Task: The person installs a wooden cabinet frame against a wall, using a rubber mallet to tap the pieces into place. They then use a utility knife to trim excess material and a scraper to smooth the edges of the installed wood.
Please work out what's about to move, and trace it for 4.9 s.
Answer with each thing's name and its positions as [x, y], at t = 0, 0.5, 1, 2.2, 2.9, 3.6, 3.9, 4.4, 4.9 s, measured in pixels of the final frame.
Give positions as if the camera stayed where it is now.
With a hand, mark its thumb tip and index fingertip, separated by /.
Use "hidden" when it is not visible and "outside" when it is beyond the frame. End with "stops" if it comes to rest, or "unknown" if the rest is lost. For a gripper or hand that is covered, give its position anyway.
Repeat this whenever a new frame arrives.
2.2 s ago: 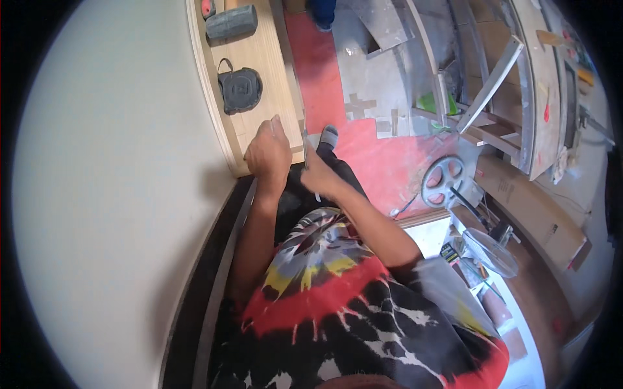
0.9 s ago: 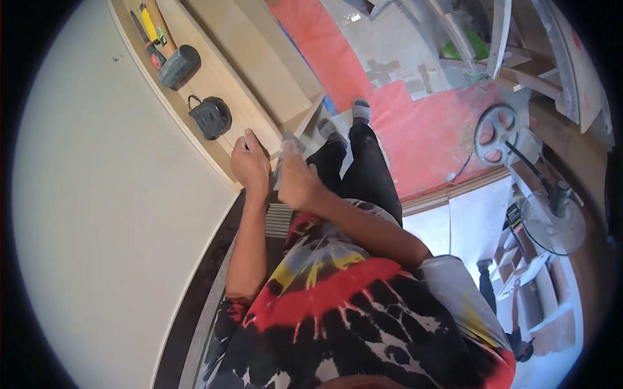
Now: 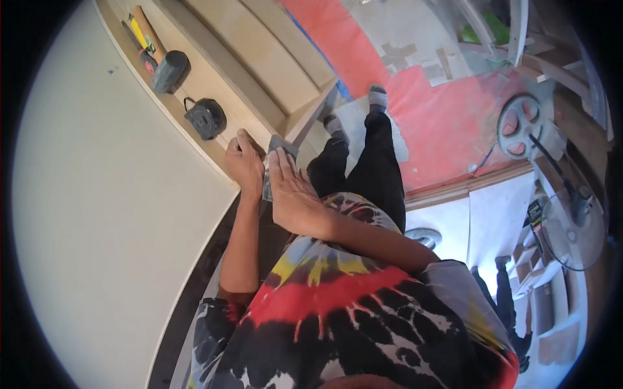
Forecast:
gray sanding block: [278, 159] [293, 144] [351, 126] [294, 148] [281, 163] [477, 143] [352, 68] [178, 24] [138, 27]
left hand: [241, 132]/[252, 150] [238, 131]/[250, 148] [232, 148]/[239, 150] [266, 176]/[259, 160] [267, 179]/[259, 156] [291, 143]/[278, 138] [291, 145]/[282, 144] [268, 159]/[270, 163] [259, 169]/[255, 168]
right hand: [279, 195]/[279, 154] [285, 177]/[283, 142] [344, 146]/[343, 120] [282, 183]/[281, 147] [275, 191]/[279, 155] [473, 144]/[473, 126] [376, 63]/[375, 50] outside/[197, 2] [156, 12]/[159, 15]

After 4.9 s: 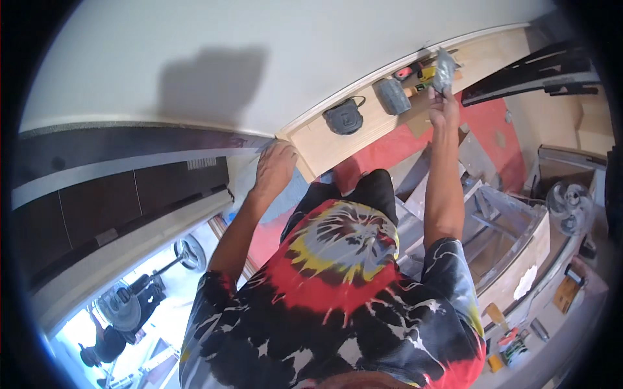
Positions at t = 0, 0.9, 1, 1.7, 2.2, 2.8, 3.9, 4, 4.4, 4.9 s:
gray sanding block: [444, 73] [468, 54] stops
yellow utility knife: [428, 72] [428, 72] [428, 72] [423, 74] [423, 74] [424, 73] [427, 128] [410, 138] [351, 168] [341, 158]
left hand: [296, 156]/[295, 150] [288, 161]/[282, 158] [287, 166]/[281, 162] [298, 181]/[289, 178] [304, 174]/[289, 171] [300, 170]/[298, 171] [277, 140]/[276, 138] [292, 143]/[287, 138] [318, 189]/[317, 176] [313, 254]/[313, 252]
right hand: [445, 89]/[440, 85] [468, 60]/[463, 57] [463, 58]/[458, 57] [427, 66]/[426, 69] [428, 65]/[428, 67] [429, 63]/[427, 65] [417, 142]/[438, 115] [403, 152]/[425, 123] [353, 167]/[353, 163] [340, 154]/[352, 159]

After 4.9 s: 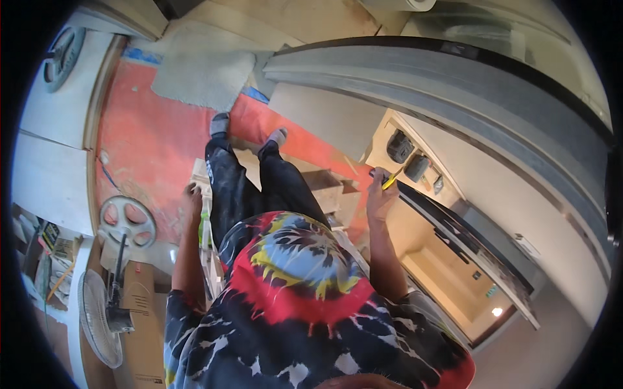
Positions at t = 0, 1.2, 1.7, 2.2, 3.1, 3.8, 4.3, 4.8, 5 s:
yellow utility knife: [389, 181] [397, 156] [395, 170] [376, 174] [382, 161] stops
metal file with red and black handle: [430, 166] [430, 166] [430, 166] [430, 166] [430, 166] [424, 153] [415, 176] [400, 178] [388, 162]
left hand: [198, 186]/[195, 182] [206, 189]/[206, 186] [222, 162]/[224, 159] [343, 134]/[337, 123] [344, 162]/[338, 151] [332, 160]/[331, 144] [332, 143]/[319, 126] [349, 156]/[340, 135] [352, 162]/[346, 142]
right hand: [379, 171]/[374, 178] [379, 151]/[388, 145] [389, 161]/[386, 161] [379, 149]/[369, 150] [432, 163]/[429, 160] [432, 149]/[429, 145] [424, 170]/[418, 165] [401, 192]/[405, 179] [395, 186]/[397, 170]

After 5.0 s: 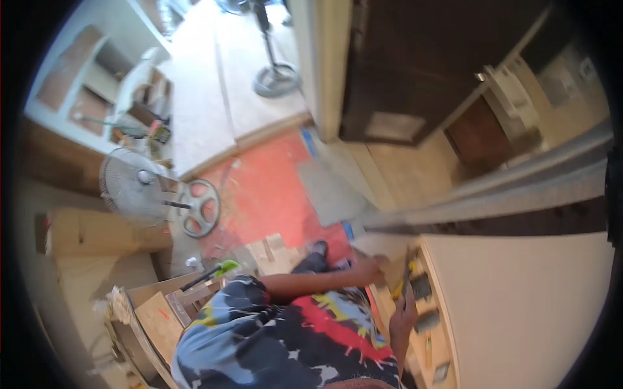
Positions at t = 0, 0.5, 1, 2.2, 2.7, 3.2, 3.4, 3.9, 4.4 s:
metal file with red and black handle: [406, 277] [395, 267] [390, 265] [384, 265] [383, 262] [394, 246] [393, 267] [404, 255] [413, 246]
left hand: [382, 274]/[386, 260] [367, 265]/[368, 264] [376, 263]/[381, 271] [380, 267]/[384, 270] stops
right hand: [403, 298]/[410, 286] [404, 296]/[406, 282] [413, 291]/[409, 277] [406, 291]/[403, 278] [405, 287]/[404, 276] [413, 275]/[412, 263] [414, 290]/[414, 281] [423, 284]/[423, 272] [432, 270]/[432, 263]

